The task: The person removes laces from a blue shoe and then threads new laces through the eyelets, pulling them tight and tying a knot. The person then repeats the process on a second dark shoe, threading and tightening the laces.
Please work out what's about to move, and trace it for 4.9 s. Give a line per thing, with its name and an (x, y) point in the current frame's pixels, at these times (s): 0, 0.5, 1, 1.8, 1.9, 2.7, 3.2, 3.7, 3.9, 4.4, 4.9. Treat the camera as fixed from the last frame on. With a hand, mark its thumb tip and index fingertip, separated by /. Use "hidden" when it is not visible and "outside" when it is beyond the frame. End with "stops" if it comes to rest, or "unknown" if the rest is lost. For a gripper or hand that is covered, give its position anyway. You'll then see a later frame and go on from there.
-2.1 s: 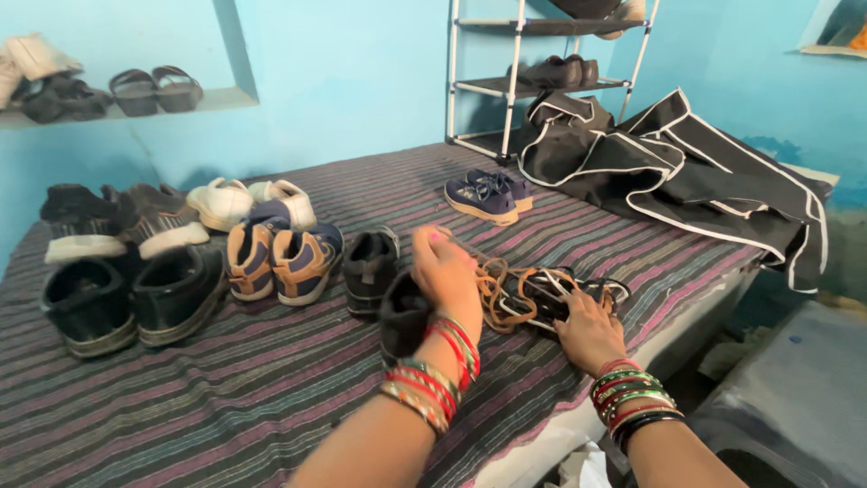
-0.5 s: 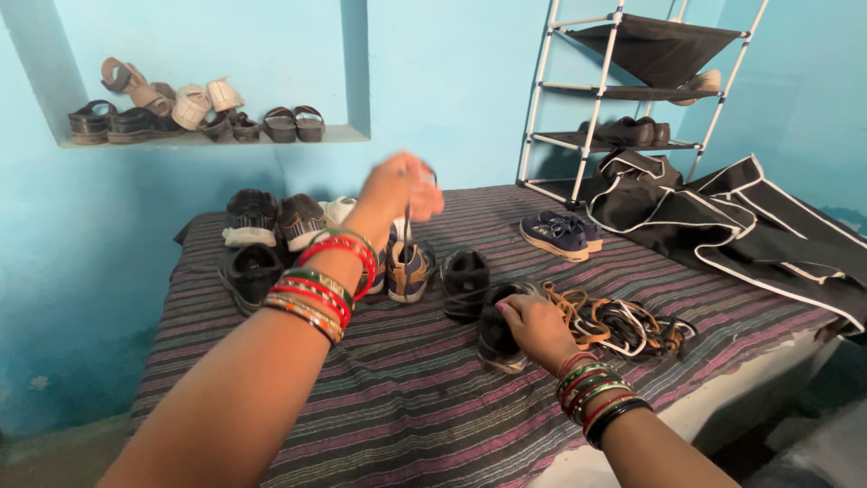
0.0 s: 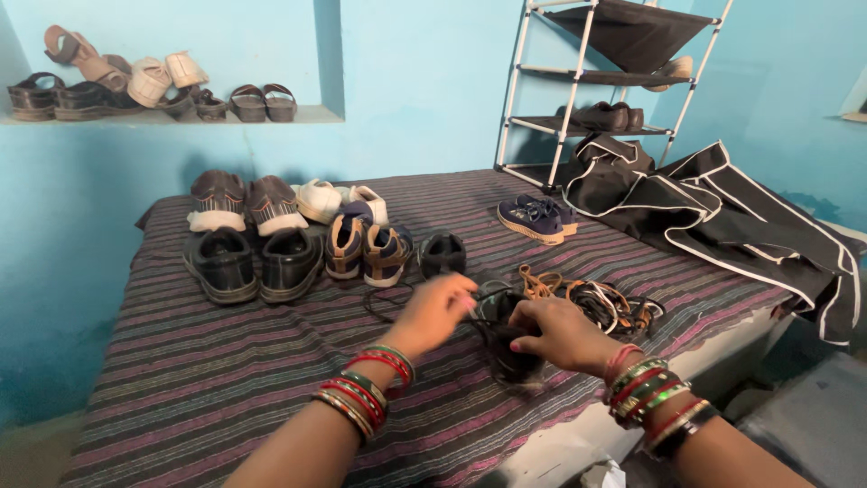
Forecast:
black shoelace: (467, 301) (407, 303) stops
left hand: (470, 301)/(472, 290) (499, 294)/(498, 283) (462, 289)/(469, 288) (464, 288)/(476, 283) (469, 296)/(474, 292) (476, 302)/(472, 298) (478, 293)/(477, 288) (475, 293)/(480, 288) (476, 292)/(482, 288) (488, 289)/(491, 287) (484, 292)/(488, 288)
right hand: (516, 346)/(518, 326) (529, 286)/(528, 276) (516, 295)/(508, 278) (508, 293)/(519, 278) (508, 294)/(518, 279) (509, 295)/(522, 274) (515, 292)/(523, 274) (516, 303)/(525, 273) (510, 302)/(524, 273) stops

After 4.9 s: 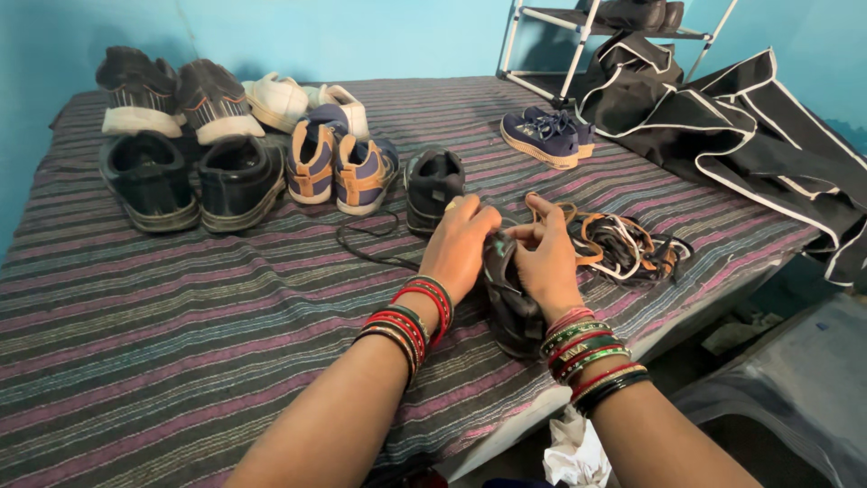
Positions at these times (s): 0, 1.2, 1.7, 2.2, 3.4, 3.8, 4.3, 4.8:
dark sneaker with green logo: (509, 296) (507, 293) (520, 296) (517, 298) (525, 302) (528, 297) (534, 294) (533, 292)
left hand: (486, 233)/(491, 228) (486, 233)/(500, 224) (524, 243)/(518, 236) (505, 232)/(501, 206) (533, 222)/(537, 222) (520, 231)/(529, 228) (515, 239)/(526, 226) (514, 248)/(521, 243)
right hand: (513, 241)/(531, 200) (505, 237)/(520, 213) (578, 223)/(592, 212) (513, 255)/(529, 210) (549, 242)/(546, 229) (552, 239)/(554, 236) (560, 242)/(562, 238) (558, 242)/(561, 238)

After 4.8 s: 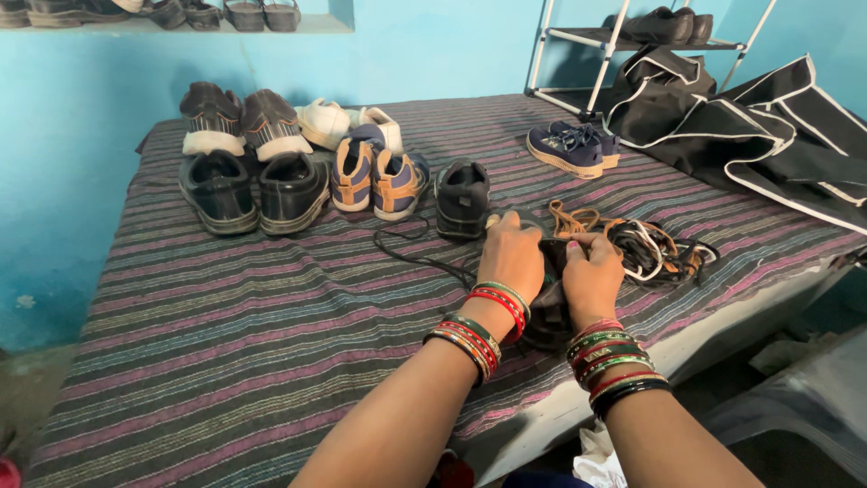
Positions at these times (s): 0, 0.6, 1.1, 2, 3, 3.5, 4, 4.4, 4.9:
black shoelace: (417, 249) (418, 248) (417, 249) (422, 254) (422, 253) (428, 251) (587, 243) (543, 247) (645, 251)
left hand: (529, 246)/(535, 241) (531, 237)/(529, 241) (534, 237)/(530, 241) (527, 236)/(531, 225) (520, 232)/(521, 227) (515, 232)/(517, 225) (513, 232)/(515, 223) (513, 233)/(514, 224) (526, 240)/(509, 227)
right hand: (573, 243)/(575, 239) (569, 240)/(566, 235) (567, 241)/(564, 236) (551, 236)/(551, 224) (577, 226)/(589, 208) (574, 233)/(581, 228) (666, 239)/(678, 238) (547, 248)/(550, 242) (687, 235)/(691, 240)

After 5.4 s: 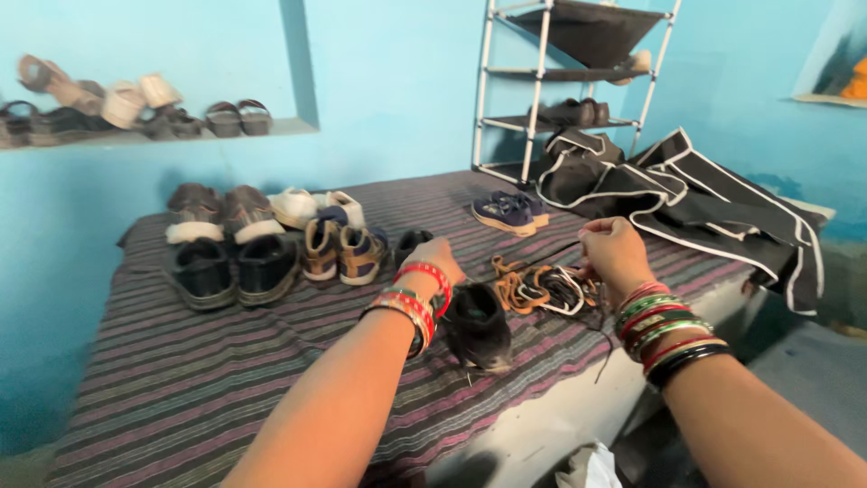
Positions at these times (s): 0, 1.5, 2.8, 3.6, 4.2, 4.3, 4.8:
dark sneaker with green logo: (474, 323) (474, 323) (457, 320) (481, 342) (480, 342) (481, 341) (485, 338)
black shoelace: (539, 259) (498, 263) (418, 294) (409, 317) (407, 322) (409, 323) (413, 327)
left hand: (460, 277)/(445, 263) (390, 201)/(382, 209) (396, 295)/(392, 294) (469, 296)/(465, 292) (458, 299)/(462, 295) (462, 298)/(465, 291) (474, 296)/(475, 287)
right hand: (582, 232)/(584, 230) (529, 242)/(538, 235) (482, 299)/(477, 280) (483, 303)/(481, 298) (484, 305)/(480, 299) (483, 305)/(480, 297) (488, 299)/(481, 297)

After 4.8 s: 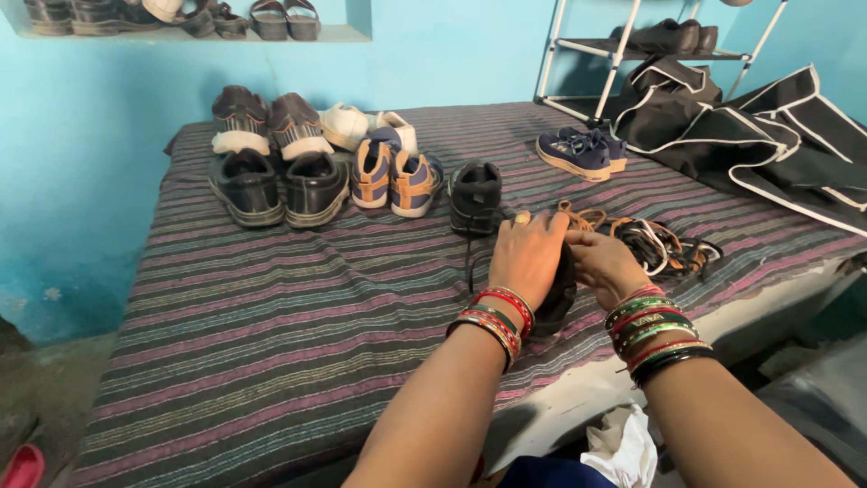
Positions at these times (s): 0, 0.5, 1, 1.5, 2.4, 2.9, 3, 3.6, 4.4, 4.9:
dark sneaker with green logo: (558, 285) (545, 277) (545, 280) (544, 280) (545, 274) (545, 278) (544, 276) (548, 299) (533, 282) (528, 278)
black shoelace: (471, 263) (639, 299) (590, 271) (568, 250) (613, 295) (611, 302) (598, 299) (617, 221) (607, 333) (514, 228)
left hand: (554, 236)/(556, 226) (523, 229)/(526, 212) (517, 234)/(521, 215) (517, 238)/(520, 220) (512, 240)/(516, 225) (512, 234)/(513, 225) (511, 233)/(513, 223) (609, 213)/(604, 184) (531, 244)/(517, 221) (505, 228)/(499, 208)
right hand: (563, 240)/(553, 237) (693, 281)/(708, 289) (622, 245)/(638, 228) (566, 252)/(570, 239) (613, 281)/(601, 270) (602, 271)/(603, 270) (633, 244)/(630, 235) (668, 144)/(648, 126) (796, 127)/(804, 107) (531, 209)/(520, 200)

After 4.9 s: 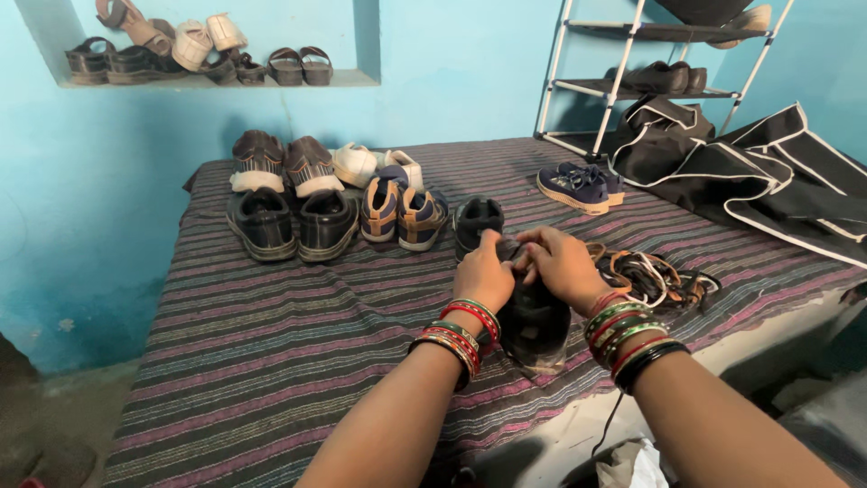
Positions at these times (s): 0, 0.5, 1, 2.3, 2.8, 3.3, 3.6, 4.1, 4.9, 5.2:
black shoelace: (518, 264) (514, 268) (511, 276) (513, 271) (405, 267) (408, 289) (451, 272) (420, 288) (573, 305) (596, 280)
left hand: (509, 264)/(503, 245) (512, 266)/(512, 265) (499, 269)/(500, 266) (505, 264)/(516, 263) (325, 250)/(320, 241) (513, 261)/(509, 258) (422, 250)/(426, 249) (505, 240)/(493, 233) (516, 278)/(517, 272) (526, 269)/(520, 259)
right hand: (533, 246)/(523, 237) (535, 264)/(525, 260) (525, 276)/(525, 274) (522, 275)/(528, 268) (534, 278)/(545, 239) (551, 271)/(553, 243) (571, 270)/(565, 249) (574, 273)/(564, 255) (585, 285)/(586, 300) (631, 266)/(621, 272)

